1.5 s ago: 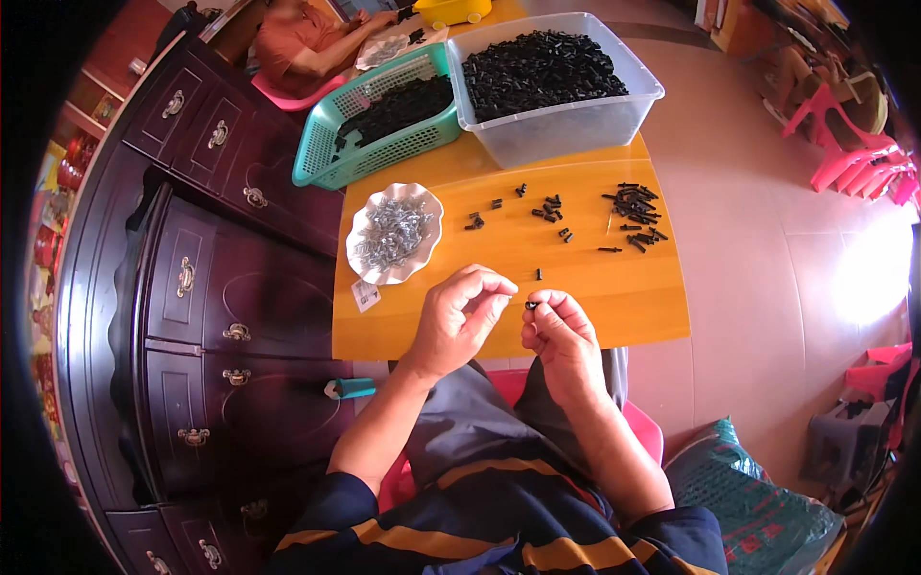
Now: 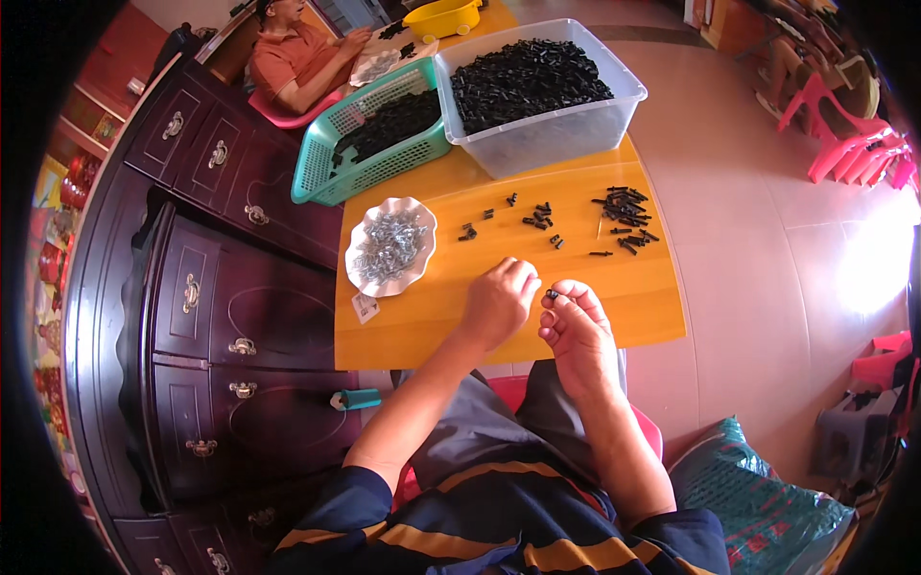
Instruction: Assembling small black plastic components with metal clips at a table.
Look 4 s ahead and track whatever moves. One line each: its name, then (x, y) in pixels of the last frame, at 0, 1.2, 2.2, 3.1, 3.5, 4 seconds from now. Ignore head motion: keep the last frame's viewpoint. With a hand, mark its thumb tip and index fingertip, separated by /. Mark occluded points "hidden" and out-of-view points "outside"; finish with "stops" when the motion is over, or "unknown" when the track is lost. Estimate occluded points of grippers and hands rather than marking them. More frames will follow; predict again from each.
black plastic sleeve: (551, 295) (530, 307) (527, 327) (511, 339) stops
small black plastic pin: hidden (520, 307) (521, 338) (509, 349) stops
left hand: (534, 277)/(528, 278) (513, 308)/(514, 304) (523, 352)/(517, 322) (518, 362)/(518, 323) (519, 371)/(523, 324) (523, 364)/(528, 330)
right hand: (563, 297)/(560, 288) (537, 311)/(535, 301) (534, 330)/(522, 318) (527, 329)/(517, 319) (524, 336)/(514, 321) (527, 338)/(514, 316)

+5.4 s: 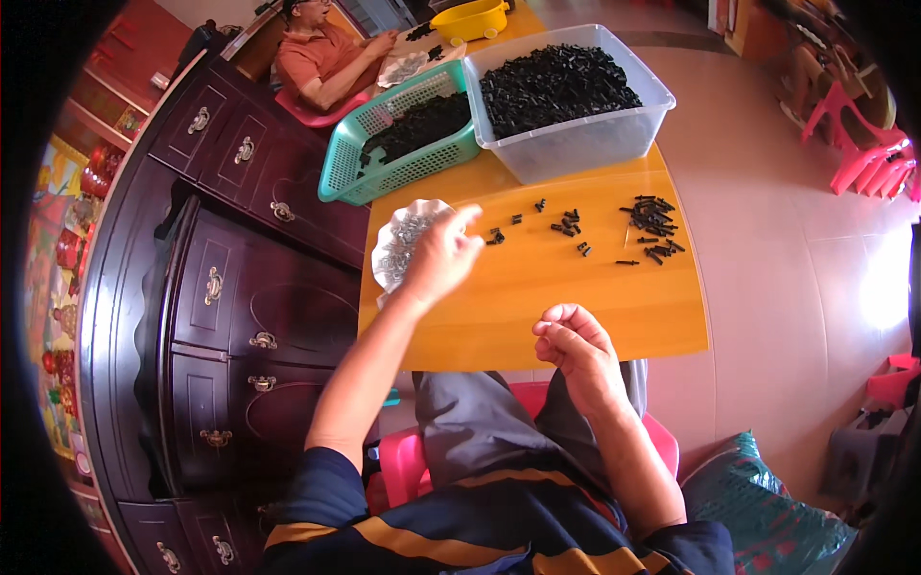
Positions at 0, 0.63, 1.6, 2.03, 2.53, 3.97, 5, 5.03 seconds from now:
left hand: (478, 236)/(477, 206) (551, 233)/(550, 223) (448, 307)/(437, 285) (439, 305)/(423, 279) (435, 298)/(426, 291) (515, 338)/(515, 331) (506, 336)/(508, 332) (506, 335)/(508, 331)
right hand: (556, 325)/(553, 320) (553, 326)/(549, 320) (540, 333)/(541, 334) (539, 334)/(540, 335) (540, 334)/(540, 336) (536, 336)/(532, 334) (545, 331)/(540, 313) (545, 331)/(539, 316)

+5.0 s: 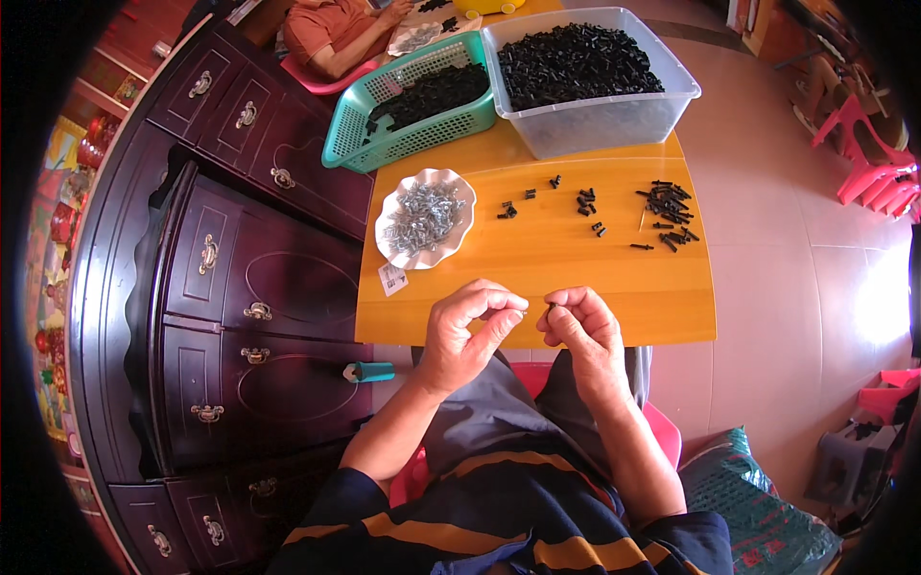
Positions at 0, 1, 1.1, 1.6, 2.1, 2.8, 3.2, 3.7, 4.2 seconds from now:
small black plastic pin: (502, 216) (502, 216) (502, 216) (502, 216) (511, 244) (527, 301) (541, 307) (545, 317) (549, 329)
left hand: (517, 313)/(518, 309) (535, 325)/(532, 309) (530, 311)/(530, 292) (503, 225)/(497, 204) (505, 240)/(498, 239) (519, 301)/(518, 296) (530, 308)/(529, 299) (535, 314)/(532, 307) (548, 340)/(547, 310)
right hand: (556, 311)/(550, 294) (551, 317)/(544, 313) (557, 313)/(550, 310) (570, 304)/(564, 299) (573, 302)/(566, 297) (571, 300)/(564, 295) (559, 307)/(553, 303) (553, 314)/(550, 310) (572, 312)/(548, 317)

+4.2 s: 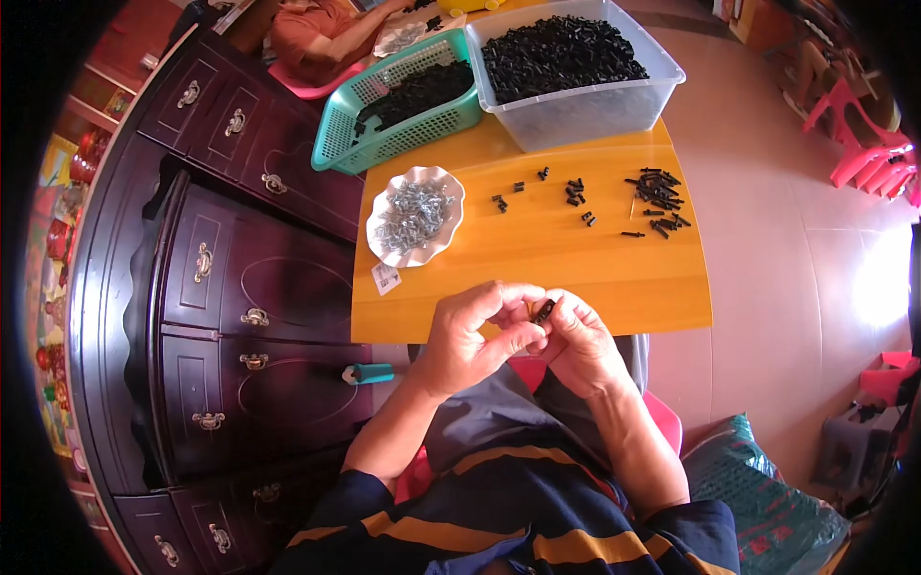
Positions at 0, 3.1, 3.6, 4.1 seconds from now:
black plastic sleeve: (547, 308) (463, 290) hidden hidden
left hand: (540, 331)/(538, 300) (472, 293)/(472, 298) (387, 120)/(375, 87) (565, 216)/(567, 205)

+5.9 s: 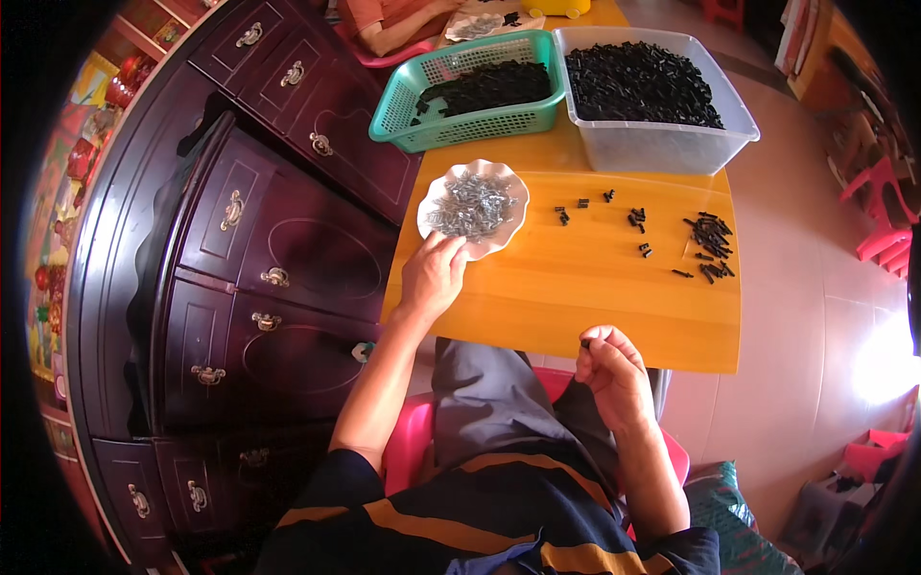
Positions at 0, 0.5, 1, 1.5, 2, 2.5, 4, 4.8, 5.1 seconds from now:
black plastic sleeve: (586, 342) (584, 342) (582, 343) (581, 344) (581, 343) (581, 348) (577, 357) stops
small metal spring clip: hidden hidden hidden hidden hidden (513, 268) (581, 336) stops
left hand: (464, 254)/(462, 241) (463, 265)/(461, 248) (455, 261)/(454, 251) (451, 259)/(449, 255) (457, 237)/(458, 235) (503, 261)/(508, 263) (572, 338)/(573, 331) (567, 339)/(564, 337) (571, 336)/(566, 335)
right hand: (598, 341)/(588, 339) (597, 340)/(588, 339) (595, 340)/(586, 340) (594, 340)/(586, 340) (594, 339)/(586, 340) (594, 338)/(585, 345) (587, 339)/(578, 347) (573, 349)/(576, 349) (583, 338)/(574, 346)

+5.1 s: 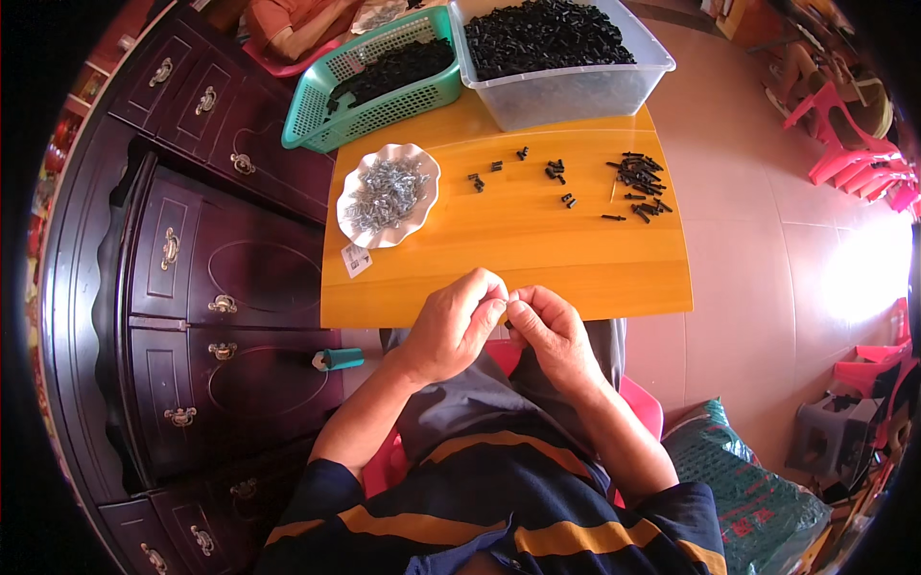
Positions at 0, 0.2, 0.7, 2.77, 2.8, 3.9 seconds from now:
black plastic sleeve: (509, 325) (510, 325) hidden (541, 282) stops
small metal spring clip: (508, 300) (510, 302) (503, 307) (514, 292) (519, 290) (524, 281)
left hand: (500, 302)/(496, 301) (501, 301)/(497, 300) (499, 307)/(495, 312) (501, 295)/(495, 292) (507, 294)/(501, 291) (515, 282)/(511, 277)
right hand: (515, 301)/(508, 311) (515, 303)/(509, 313) (511, 313)/(520, 313) (551, 282)/(544, 276) stops

